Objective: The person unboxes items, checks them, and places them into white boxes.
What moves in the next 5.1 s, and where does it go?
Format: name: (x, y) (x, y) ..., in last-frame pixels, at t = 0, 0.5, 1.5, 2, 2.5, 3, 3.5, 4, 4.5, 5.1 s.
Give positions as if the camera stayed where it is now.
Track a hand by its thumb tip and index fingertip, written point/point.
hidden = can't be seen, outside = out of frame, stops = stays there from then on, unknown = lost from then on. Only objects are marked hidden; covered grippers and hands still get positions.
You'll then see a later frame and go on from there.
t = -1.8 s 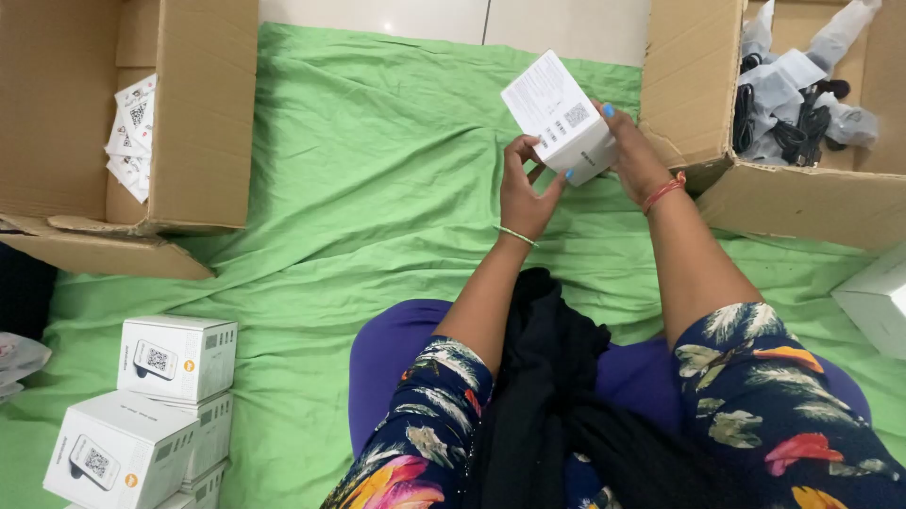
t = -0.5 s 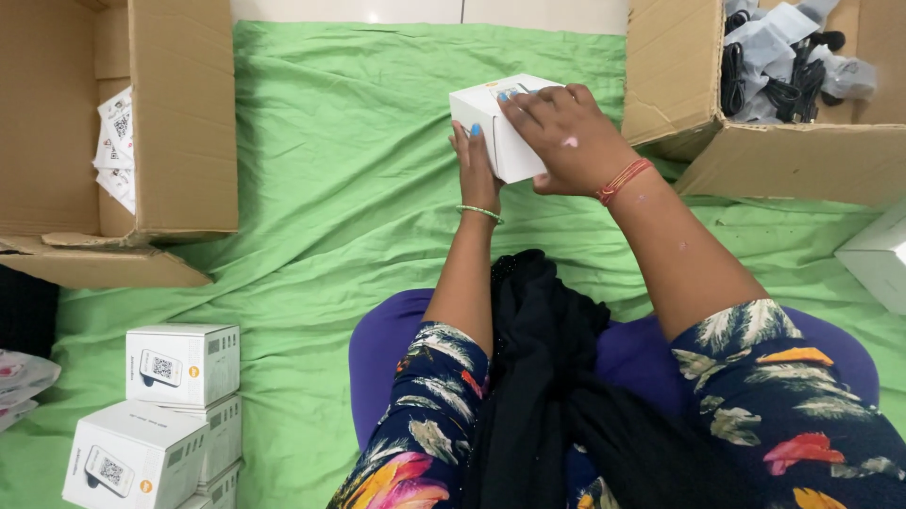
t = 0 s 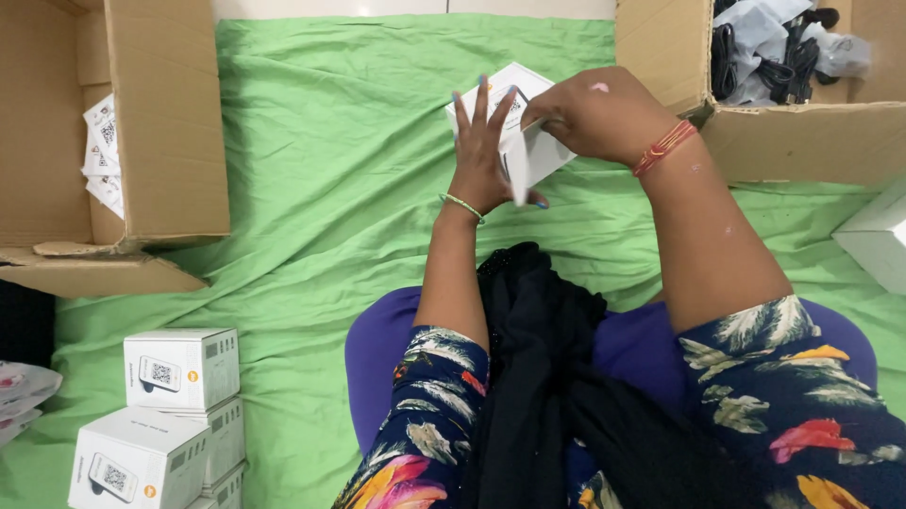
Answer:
white product box with QR picture: (512, 130) (536, 134) (546, 128) (544, 122) (557, 128) (547, 130) (558, 131) (548, 121) stops
left hand: (551, 206)/(512, 89) (519, 135)/(511, 120) (539, 130)/(534, 118) (526, 103)/(522, 102) (542, 118)/(530, 109) (531, 112)/(524, 112) (543, 172)/(551, 104) (528, 125)/(519, 99) (532, 132)/(521, 110) (534, 134)/(523, 110)
right hand: (547, 126)/(531, 122) (573, 117)/(634, 8) (567, 170)/(570, 144) (576, 176)/(604, 166) (540, 146)/(534, 138) (538, 149)/(515, 138) (573, 151)/(559, 134) (563, 135)/(559, 131) (523, 152)/(524, 119) (537, 154)/(531, 131)

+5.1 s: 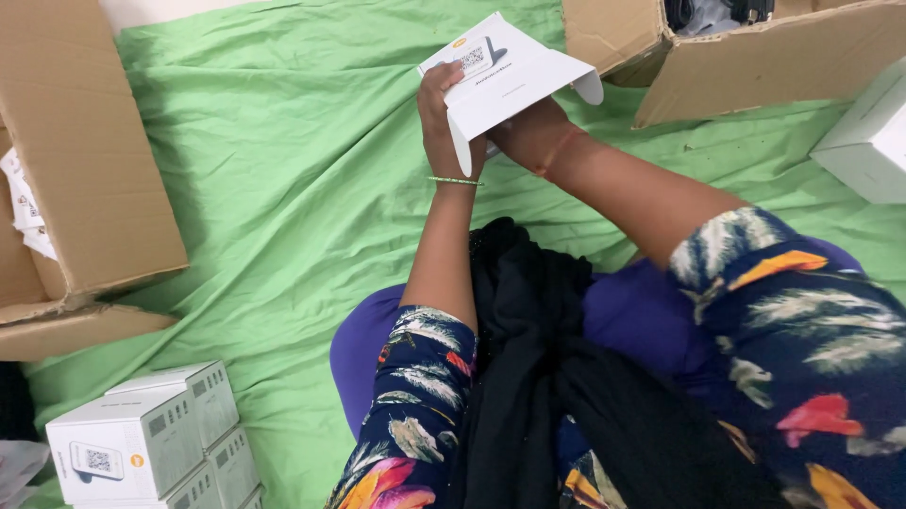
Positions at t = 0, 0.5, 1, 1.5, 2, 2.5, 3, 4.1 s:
white product box with QR picture: (495, 82) (489, 87) (491, 92) (508, 107) (504, 104) (501, 114) (499, 110) (507, 106)
left hand: (475, 96)/(456, 73) (483, 105)/(459, 78) (483, 109)/(462, 85) (461, 148)/(454, 89) (475, 131)/(464, 98) (469, 150)/(460, 98) (520, 199)/(479, 73) (506, 133)/(452, 61)
right hand: (487, 117)/(477, 94) (715, 21)/outside unknown

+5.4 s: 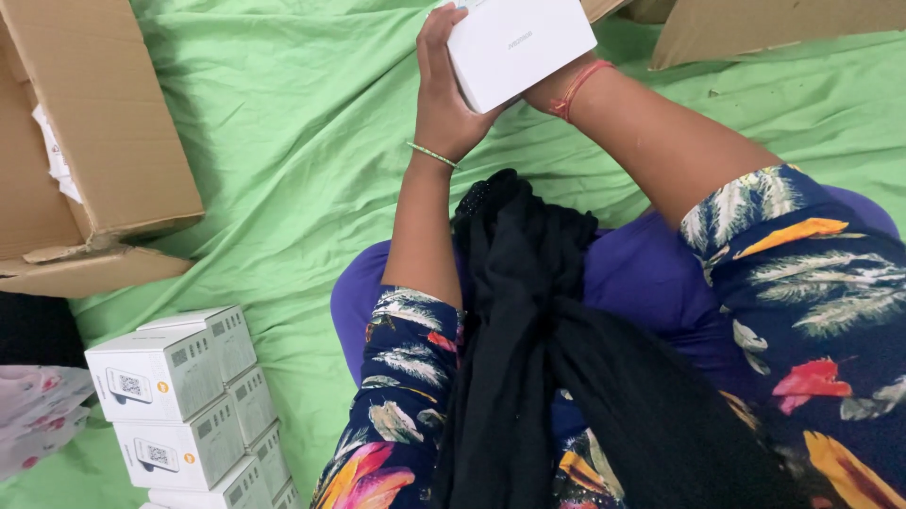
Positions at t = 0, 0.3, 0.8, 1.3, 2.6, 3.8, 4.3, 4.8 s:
white product box with QR picture: (521, 49) (522, 34) (516, 48) (510, 56) (473, 7) (487, 0) (497, 4) (474, 4)
left hand: (520, 86)/(458, 10) (515, 103)/(468, 26) (501, 125)/(497, 68) (511, 182)/(507, 89) (427, 46)/(416, 21) (437, 28)/outside (452, 29)/outside (435, 27)/outside
right hand: (495, 59)/(481, 36) (565, 68)/(537, 65) (674, 37)/(671, 5) (541, 73)/(533, 5) outside outside outside (515, 42)/outside

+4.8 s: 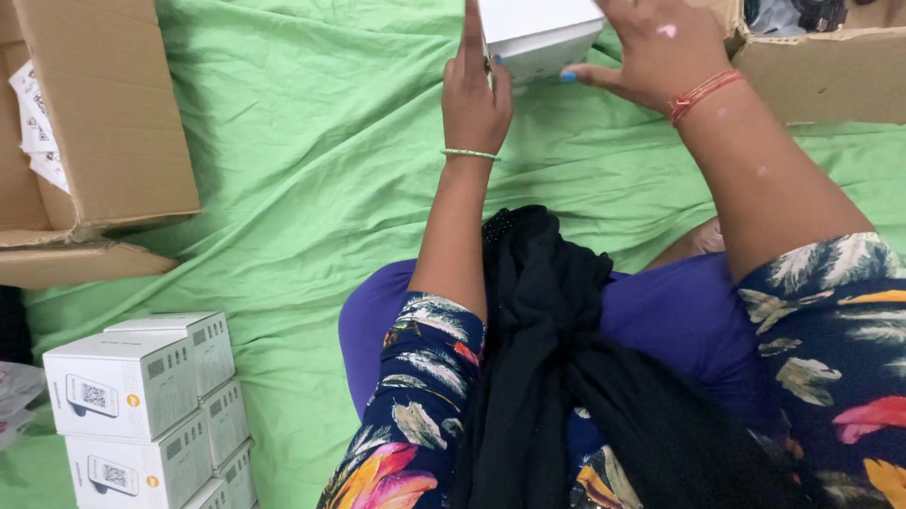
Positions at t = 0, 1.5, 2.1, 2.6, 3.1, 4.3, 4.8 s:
white product box with QR picture: (541, 34) outside hidden hidden hidden outside outside
white product box with QR picture: (120, 385) (120, 385) (120, 385) (124, 391) (126, 370) (512, 77) (522, 65)
left hand: (499, 50)/outside outside (475, 73)/(438, 28) (211, 384)/(180, 417) (211, 366)/(186, 389) (494, 103)/(440, 98) (465, 92)/(476, 110)
right hand: (572, 74)/outside outside (510, 108)/(481, 54) (193, 349)/(191, 311) (210, 350)/(230, 310) (547, 96)/(541, 79) (575, 44)/(567, 10)

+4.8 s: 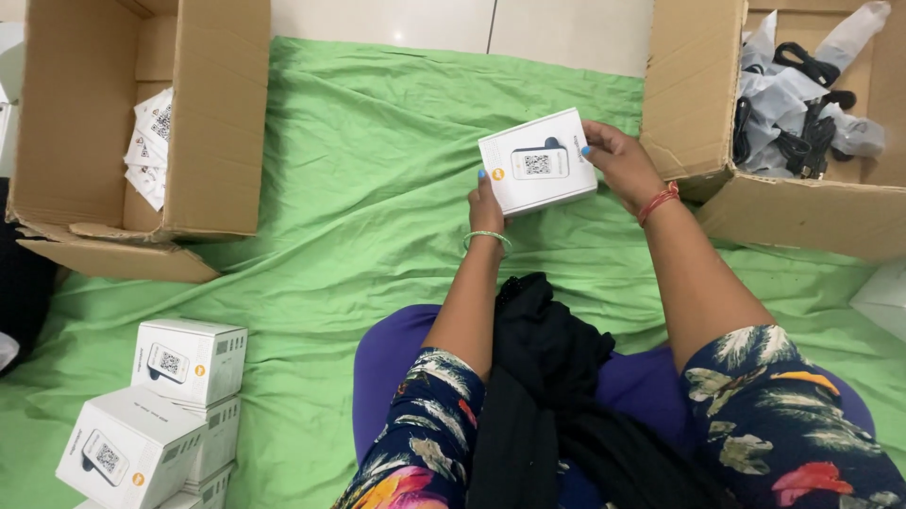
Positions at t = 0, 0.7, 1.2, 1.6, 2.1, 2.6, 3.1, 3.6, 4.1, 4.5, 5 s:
white product box with QR picture: (538, 164) (555, 168) (543, 177) (549, 188) (534, 190) (542, 168) (545, 164) (549, 170) (568, 179) (559, 175) (554, 190)
left hand: (486, 173)/(493, 188) (493, 173)/(506, 175) (524, 166)/(485, 154) (498, 174)/(491, 152) (472, 178)/(470, 174) (512, 162)/(508, 149) (554, 207)/(504, 132) (532, 200)/(513, 136) (542, 208)/(528, 146) (523, 160)/(518, 153) (532, 173)/(531, 175)
right hand: (584, 154)/(580, 126) (568, 213)/(565, 130) (558, 164)/(574, 126) (604, 146)/(595, 148) (571, 201)/(562, 138) (544, 225)/(565, 132) (545, 210)/(576, 120) (574, 203)/(560, 141) (592, 167)/(585, 142) (603, 127)/(624, 114) (556, 220)/(553, 182)

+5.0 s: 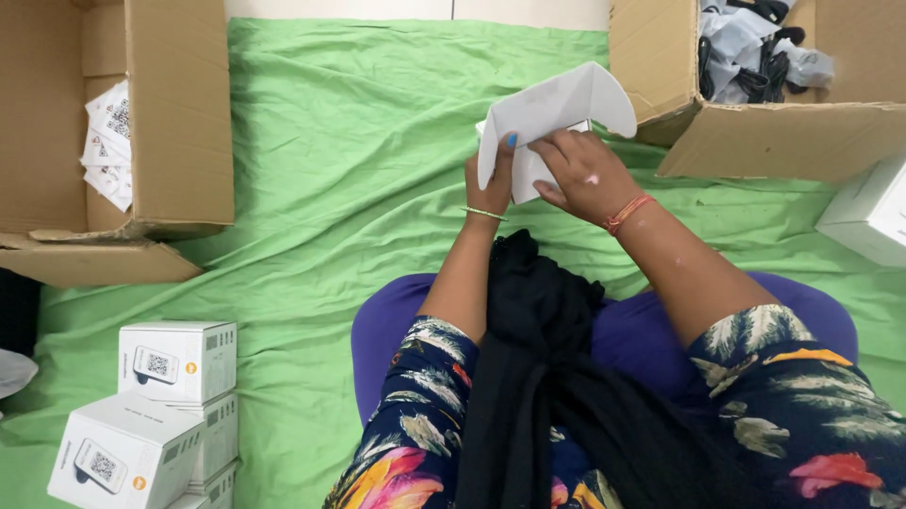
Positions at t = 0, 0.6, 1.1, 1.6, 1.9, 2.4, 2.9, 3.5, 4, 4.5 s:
white product box with QR picture: (538, 153) (537, 122) stops
left hand: (512, 139)/(511, 141) (517, 128)/(511, 122) (503, 104)/(506, 120) (506, 109)/(507, 116) (507, 110)/(506, 117) (509, 112)/(505, 115) (511, 145)/(519, 103) (516, 133)/(518, 104) (529, 135)/(523, 111) (530, 134)/(522, 111)
right hand: (542, 184)/(535, 145) (544, 173)/(528, 147) (533, 182)/(541, 176) (528, 155)/(514, 132) (524, 159)/(511, 126) (532, 182)/(512, 124) (556, 139)/(548, 127) (534, 155)/(532, 142) (514, 151)/(516, 123) (510, 149)/(516, 117)

